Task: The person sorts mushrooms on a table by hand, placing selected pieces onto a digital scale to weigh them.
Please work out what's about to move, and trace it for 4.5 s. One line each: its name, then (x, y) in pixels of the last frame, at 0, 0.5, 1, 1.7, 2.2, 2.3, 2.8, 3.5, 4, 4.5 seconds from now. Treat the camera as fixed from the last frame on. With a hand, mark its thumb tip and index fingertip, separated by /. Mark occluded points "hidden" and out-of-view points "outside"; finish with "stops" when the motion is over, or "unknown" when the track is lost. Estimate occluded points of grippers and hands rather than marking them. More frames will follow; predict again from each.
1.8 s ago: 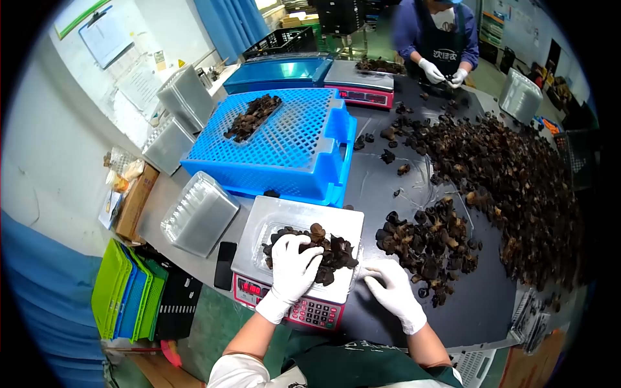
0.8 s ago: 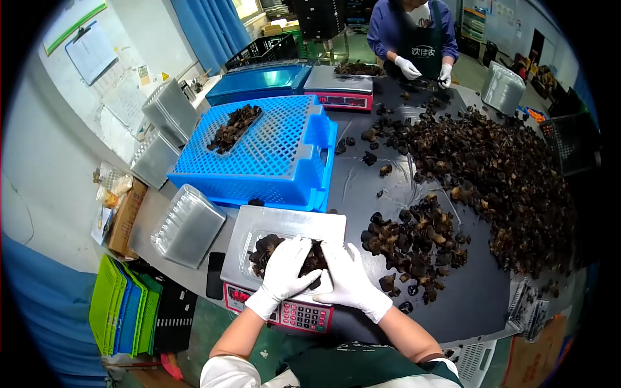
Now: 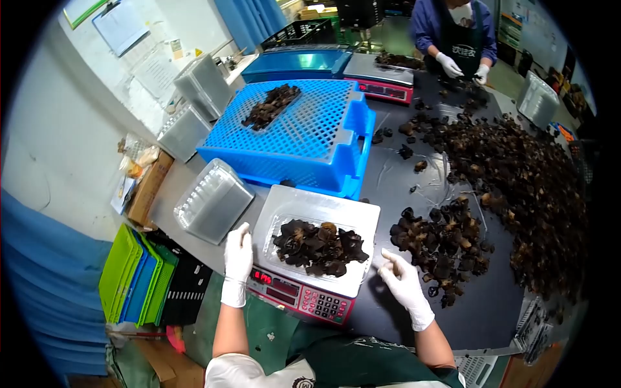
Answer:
clear plastic tray: (316, 246) (326, 227) (312, 152) (291, 108) stops
clear plastic tray: hidden hidden hidden hidden (218, 201) (216, 201) (223, 203) (305, 242) stops
left hand: (247, 235)/(247, 226) (274, 226)/(277, 222) (266, 165)/(267, 164) (256, 142)/(249, 137) (206, 198)/(204, 201) (206, 197)/(203, 199) (212, 202)/(214, 199) (407, 281)/(415, 264) (420, 279)/(424, 268) (389, 325)/(390, 292)
right hand: (380, 273)/(382, 253) (372, 252)/(378, 226) (363, 166)/(364, 154) (438, 272)/(435, 263) (435, 300)/(433, 293) (433, 301)/(432, 294) (435, 304)/(434, 296) (433, 263)/(445, 248) (440, 303)/(455, 288) (411, 336)/(431, 316)

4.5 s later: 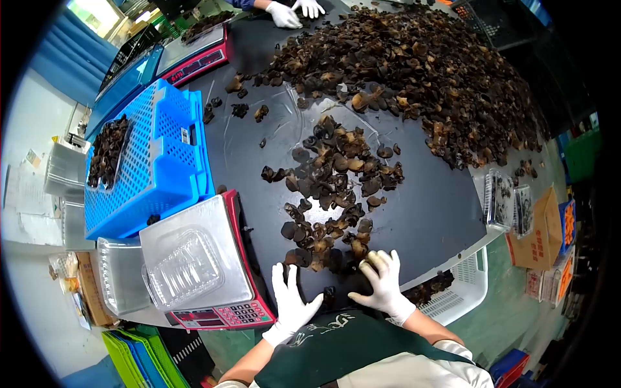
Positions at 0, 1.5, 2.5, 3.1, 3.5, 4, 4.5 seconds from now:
left hand: (320, 296)/(294, 267) (288, 278)/(269, 253) (282, 257)/(266, 233) (334, 237)/(335, 222) (334, 233)/(332, 227) (318, 235)/(322, 233) (302, 252)/(306, 248)
right hand: (353, 293)/(359, 265) (371, 275)/(372, 267) (390, 262)/(385, 261) (355, 252)/(360, 241) (371, 257)/(374, 244) (364, 260)/(363, 245) (374, 232)/(374, 227)

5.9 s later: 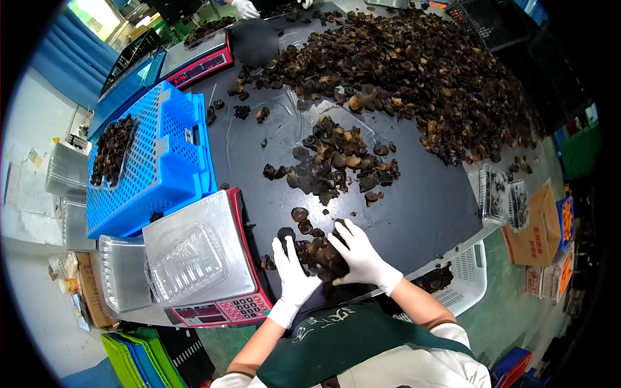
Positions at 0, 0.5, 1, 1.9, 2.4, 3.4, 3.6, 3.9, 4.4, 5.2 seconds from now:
handful of brown wood ear mushrooms: (318, 255) (296, 255) (165, 276) (179, 267) stops
handful of dark wood ear mushrooms: hidden hidden (311, 242) (321, 247) (342, 243) (352, 260) (332, 275) (332, 259) (353, 263) (203, 264)
left hand: (324, 270)/(287, 237) (292, 250)/(282, 228) (164, 270)/(156, 258) (154, 278)/(147, 266) (293, 287)/(292, 265) (333, 303)/(332, 295) (327, 298)/(322, 296) (312, 255)/(310, 237) (323, 270)/(323, 260) (166, 263)/(169, 250)
right hand: (338, 280)/(329, 237) (294, 256)/(280, 242) (176, 277)/(157, 262) (291, 291)/(278, 268) (351, 226)/(352, 214) (351, 255)/(351, 245) (330, 279)/(328, 257) (333, 260)/(329, 255) (347, 270)/(346, 265) (194, 285)/(172, 270)

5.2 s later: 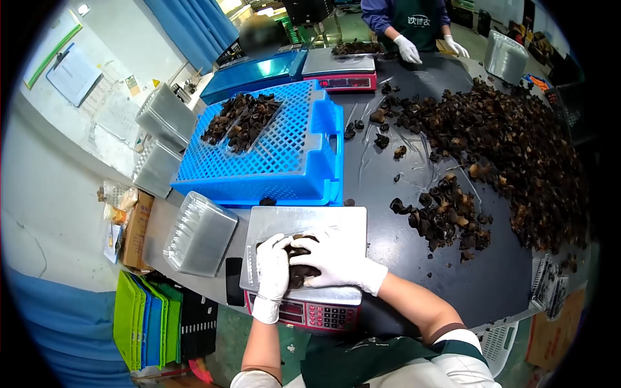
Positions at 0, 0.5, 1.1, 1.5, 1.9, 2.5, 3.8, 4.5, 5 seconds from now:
clear plastic tray: (299, 260) (299, 260) (299, 260) (299, 260) (299, 260) (299, 260) (299, 260) (330, 259) (329, 249)
handful of brown wood ear mushrooms: (296, 264) (296, 264) (296, 264) (296, 264) (296, 264) (296, 264) (296, 264) (318, 260) (310, 252)
handful of dark wood ear mushrooms: (307, 264) (334, 257) (334, 257) (334, 257) (334, 257) (334, 257) (334, 257) (347, 253) (351, 244)
left hand: (282, 251)/(288, 240) (246, 255)/(243, 238) (306, 287)/(282, 235) (317, 288)/(292, 235) (317, 291)/(291, 237) (303, 295)/(264, 244) (296, 269)/(295, 251) (322, 275)/(312, 247) (280, 263)/(278, 253)
right hand: (307, 282)/(292, 261) (373, 257)/(369, 238) (340, 261)/(344, 224) (393, 218)/(394, 208) (374, 226)/(370, 211) (349, 266)/(340, 241) (353, 269)/(347, 256) (363, 274)/(376, 268) (379, 268)/(375, 245)

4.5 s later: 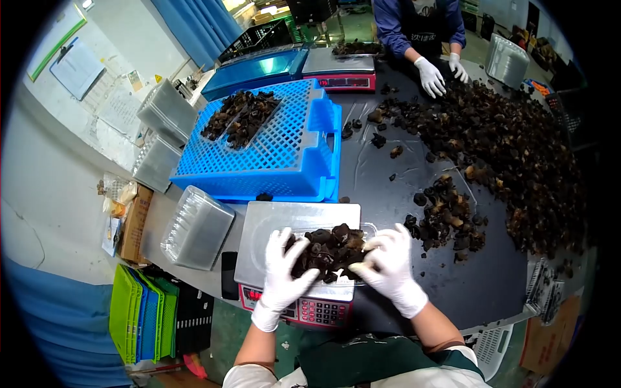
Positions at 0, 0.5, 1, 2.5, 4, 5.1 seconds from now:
clear plastic tray: (322, 253) (322, 245) (287, 159) (268, 119) stops
clear plastic tray: hidden hidden hidden (197, 232) (304, 256) (304, 256)
handful of brown wood ear mushrooms: (310, 254) (303, 247) (272, 162) hidden hidden hidden
handful of dark wood ear mushrooms: (341, 249) (345, 242) (305, 146) hidden hidden hidden
small bunch of wood ear mushrooms: (447, 217) (447, 217) (447, 217) (447, 217) (439, 230) (422, 250)
left hand: (314, 269)/(304, 242) (274, 258)/(272, 248) (248, 183)/(245, 180) (184, 228)/(184, 234) (403, 271)/(400, 247) (388, 301)/(383, 275)
right hand: (355, 269)/(367, 264) (372, 265)/(367, 242) (333, 150)/(332, 140) (399, 303)/(394, 296) (417, 275)/(417, 269) (412, 214)/(411, 212)

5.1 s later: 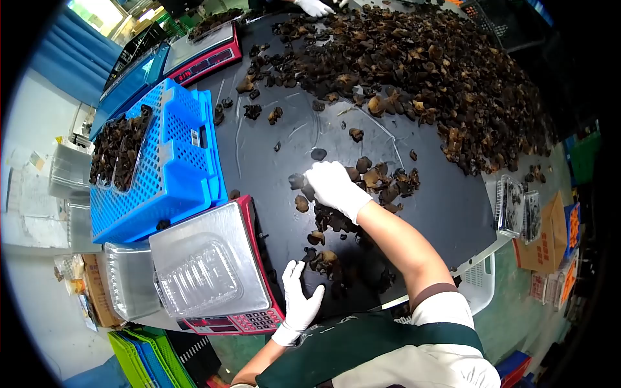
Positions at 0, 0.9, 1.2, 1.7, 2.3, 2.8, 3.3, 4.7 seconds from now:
small bunch of wood ear mushrooms: (344, 213) (355, 211) (345, 211) (361, 206) (349, 230) (352, 224) (355, 224) (354, 236)
left hand: (320, 287)/(301, 263) (334, 267)/(330, 249) (330, 237)/(321, 213) (329, 195)/(311, 173) (330, 228)/(335, 215) (359, 181)/(344, 145) (352, 183)/(350, 174) (331, 187)/(322, 183)
right hand: (312, 181)/(311, 179) (404, 241)/(406, 238) (354, 206)/(354, 195) (435, 212)/(437, 196) (367, 257)/(364, 246) (367, 179)/(358, 154) (371, 151)/(360, 137) (370, 180)/(371, 174)

